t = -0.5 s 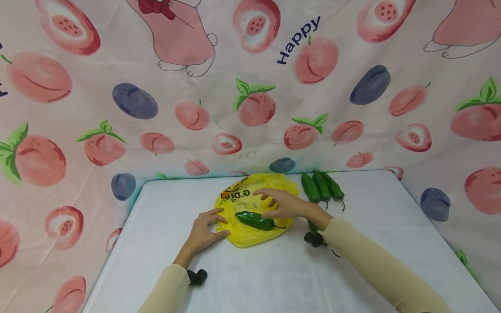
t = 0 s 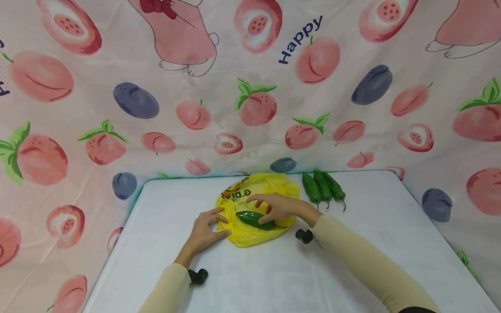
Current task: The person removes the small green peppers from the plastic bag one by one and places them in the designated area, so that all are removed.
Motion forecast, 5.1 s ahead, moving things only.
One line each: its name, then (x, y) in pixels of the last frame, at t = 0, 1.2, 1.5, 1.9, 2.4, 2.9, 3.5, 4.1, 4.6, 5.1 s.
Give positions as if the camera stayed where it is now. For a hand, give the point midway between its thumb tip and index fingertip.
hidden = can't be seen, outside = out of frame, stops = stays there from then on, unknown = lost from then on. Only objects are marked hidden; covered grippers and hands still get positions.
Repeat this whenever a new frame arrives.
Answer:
small green pepper: (256, 220) (256, 220) (256, 220) (256, 220) (256, 220) (254, 216) (252, 211) (253, 208) (260, 205) (272, 205)
right hand: (254, 212) (254, 220) (254, 221) (254, 221) (254, 221) (252, 216) (251, 211) (252, 207) (259, 205) (271, 204)

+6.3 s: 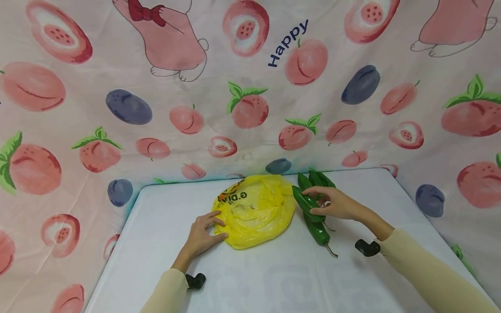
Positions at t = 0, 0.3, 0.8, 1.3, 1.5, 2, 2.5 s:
small green pepper: (308, 206) (321, 208) (331, 211) (334, 216) (334, 218) (333, 224) (333, 225)
right hand: (307, 203) (319, 205) (330, 206) (333, 213) (334, 215) (332, 219) (332, 220)

